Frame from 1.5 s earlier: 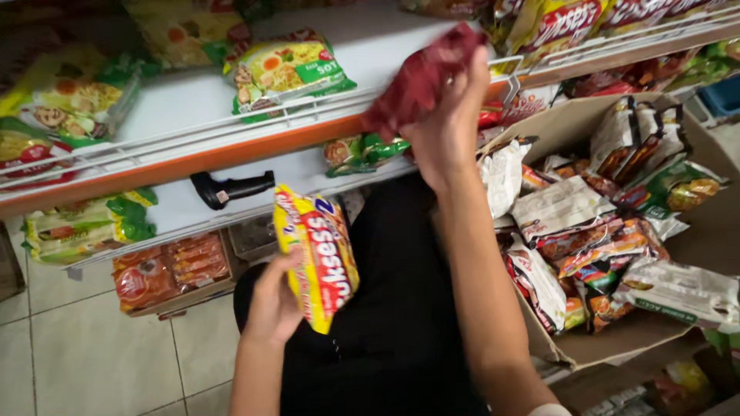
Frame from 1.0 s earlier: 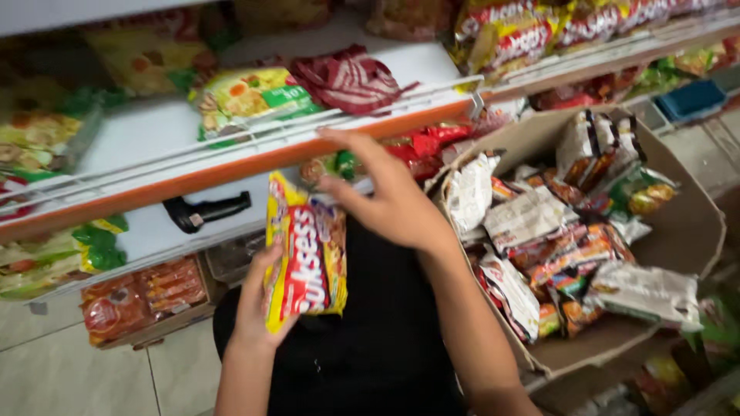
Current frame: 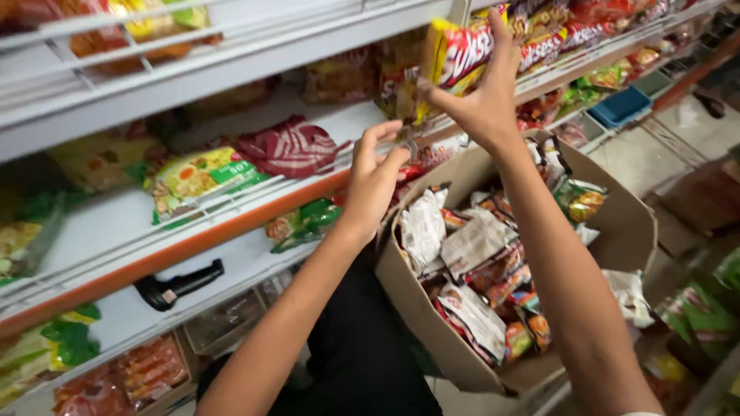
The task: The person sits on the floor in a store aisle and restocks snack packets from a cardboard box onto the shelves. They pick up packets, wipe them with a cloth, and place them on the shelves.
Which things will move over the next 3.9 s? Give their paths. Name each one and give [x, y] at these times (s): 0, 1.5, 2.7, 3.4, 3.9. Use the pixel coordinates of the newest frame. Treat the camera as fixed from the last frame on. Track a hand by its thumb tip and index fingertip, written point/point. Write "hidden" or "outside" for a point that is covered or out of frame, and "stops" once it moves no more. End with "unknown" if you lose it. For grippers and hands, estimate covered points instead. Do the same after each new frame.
yellow Sukses noodle packet: [462, 55] [439, 57] hidden hidden [435, 95]
black and white Indomie noodle packet: [476, 240] [476, 240] [476, 240] [498, 218] [529, 292]
left hand: [403, 151]/[397, 123] [426, 71]/[423, 33] [470, 262]/[494, 246] [495, 231]/[503, 222] [515, 307]/[513, 304]
right hand: [423, 89]/[499, 16] [422, 71]/[447, 34] [480, 302]/[488, 287] [489, 298]/[495, 286] [560, 298]/[520, 261]

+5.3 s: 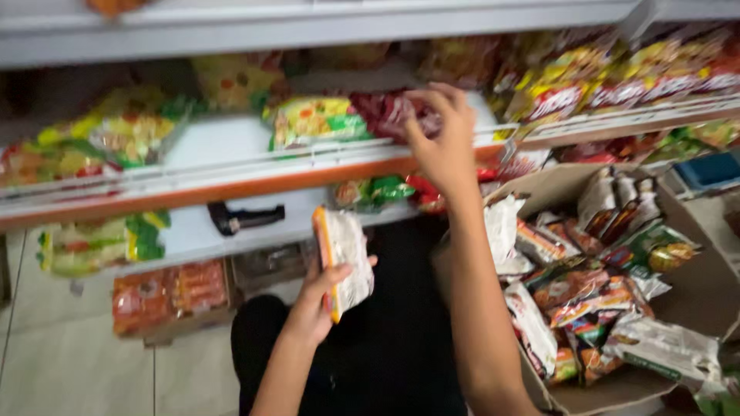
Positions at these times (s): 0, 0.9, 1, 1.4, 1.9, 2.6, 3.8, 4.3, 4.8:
red striped cloth: [393, 113] [378, 278] [392, 249] [394, 233] [421, 247] [415, 287] [376, 134] [416, 127] [416, 127]
black and white Indomie noodle packet: [343, 261] [355, 246] [371, 279] [386, 272] [399, 293] [384, 260] [343, 203] [488, 154] outside
left hand: [345, 270]/[342, 227] [359, 260]/[334, 214] [378, 274]/[352, 227] [401, 289]/[368, 239] [420, 281]/[416, 248] [392, 273]/[365, 229] [312, 205]/[344, 184] [521, 132]/[534, 104] outside
right hand: [409, 119]/[414, 97] [355, 295]/[373, 240] [382, 264]/[381, 218] [412, 254]/[383, 238] [433, 266]/[415, 235] [433, 263]/[407, 244] [385, 99]/[405, 98] [533, 237]/[620, 42] outside

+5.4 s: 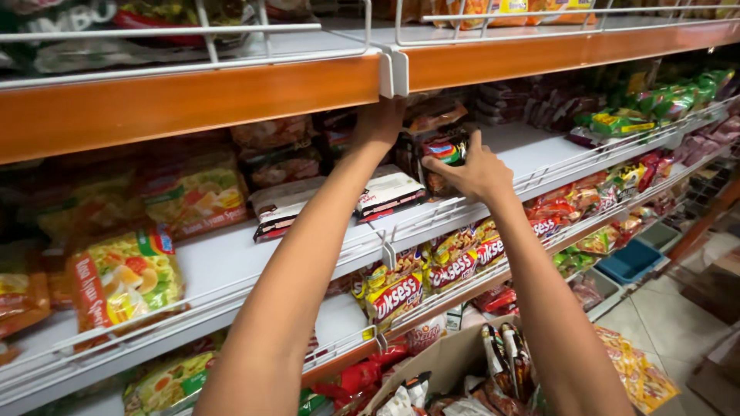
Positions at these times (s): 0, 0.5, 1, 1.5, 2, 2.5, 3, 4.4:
red striped cloth: [275, 335] [275, 335] [275, 335] [275, 335] [275, 335] [275, 335] [275, 335] [300, 314]
black and white Indomie noodle packet: [387, 191] [390, 191] [366, 161] [365, 165] [358, 157] [358, 157] hidden hidden
black and white Indomie noodle packet: [286, 208] [286, 208] [286, 208] [286, 208] [305, 216] [310, 197] [367, 172] hidden
left hand: [402, 101]/[392, 94] [414, 180]/[391, 130] [364, 149]/[358, 136] [355, 143]/[349, 141] [354, 182]/[323, 121] [309, 204]/[309, 192] [373, 165]/[361, 125] [287, 320]/[295, 294]
right hand: [426, 165]/[477, 136] [423, 165]/[476, 125] [421, 165]/[471, 124] [422, 164]/[471, 122] [421, 165]/[472, 123] [418, 171]/[477, 123] [421, 174]/[475, 118] outside

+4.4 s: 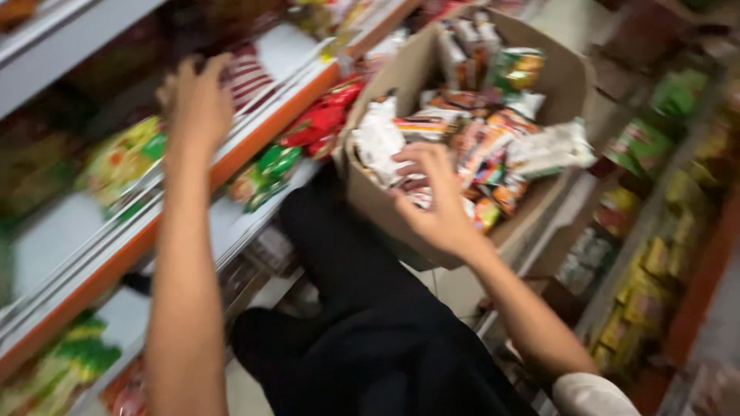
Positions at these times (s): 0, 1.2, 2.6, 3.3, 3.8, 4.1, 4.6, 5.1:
red striped cloth: [240, 79] [577, 208] [521, 207] [445, 212] [435, 201] [453, 180] [420, 216] [286, 404]
black and white Indomie noodle packet: hidden [443, 157] [476, 199] [409, 210] [404, 195] [428, 166] [396, 205] [360, 299]
left hand: [229, 93]/[224, 61] [464, 185]/[461, 161] [527, 183]/[509, 127] [432, 169]/[424, 155] [425, 157]/[422, 133] [459, 120]/[450, 90] [423, 157]/[429, 144] [336, 336]/[366, 291]
right hand: [393, 194]/[394, 159] [608, 211]/[596, 204] [521, 218]/[499, 194] [430, 228]/[459, 185] [445, 191]/[451, 161] [463, 170]/[438, 153] [425, 197]/[417, 180] outside/[327, 358]

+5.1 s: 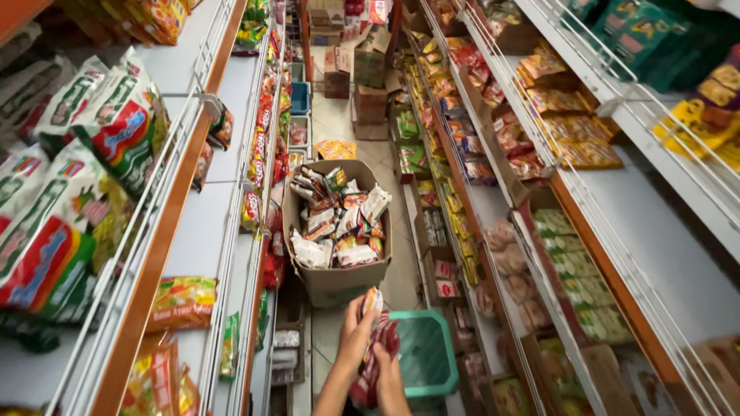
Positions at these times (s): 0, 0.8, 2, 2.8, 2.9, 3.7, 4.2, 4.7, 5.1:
red striped cloth: [377, 358] [436, 378] [410, 289] [356, 208] [361, 208] [402, 238] [416, 262] [413, 250] [452, 251]
black and white Indomie noodle packet: [370, 312] [396, 356] [375, 279] [244, 150] [252, 150] [198, 170] stops
black and white Indomie noodle packet: [348, 222] [348, 222] [348, 222] [348, 222] [348, 222] [348, 222] [368, 209] [408, 210] [448, 230]
left hand: [374, 307]/[371, 294] [395, 358]/[405, 342] [370, 246]/[383, 252] [257, 138]/[241, 132] [254, 142]/[242, 134] [376, 217]/[371, 203] [374, 216]/[374, 216] [401, 229]/[412, 219] [454, 234]/[443, 212]
right hand: [382, 345]/[377, 329] [437, 363]/[405, 355] [408, 279]/[403, 270] [358, 202]/[354, 201] [360, 200]/[356, 203] [401, 229]/[399, 232] [415, 252]/[415, 257] [421, 231]/[410, 233] [467, 236]/[447, 229]

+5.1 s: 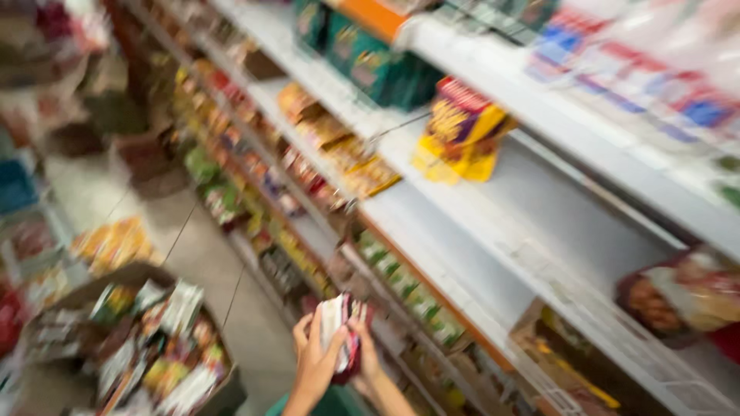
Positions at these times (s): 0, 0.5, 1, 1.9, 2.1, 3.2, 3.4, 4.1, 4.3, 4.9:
red striped cloth: [350, 347] [393, 314] [368, 343] [346, 341] [316, 355] [342, 394] outside outside outside outside
black and white Indomie noodle packet: [334, 324] [366, 325] [350, 359] [332, 340] [302, 312] [322, 383] outside outside outside outside
left hand: [341, 332]/[318, 309] [374, 319]/[368, 299] [350, 350]/[354, 332] [332, 332]/[343, 322] [304, 306]/[324, 312] [335, 390]/[291, 363] outside/[253, 412] outside outside outside
right hand: [357, 321]/[334, 319] [390, 312]/[396, 291] [369, 351]/[367, 331] [342, 340]/[345, 318] [310, 384]/[321, 341] [346, 369]/[319, 373] outside outside outside outside

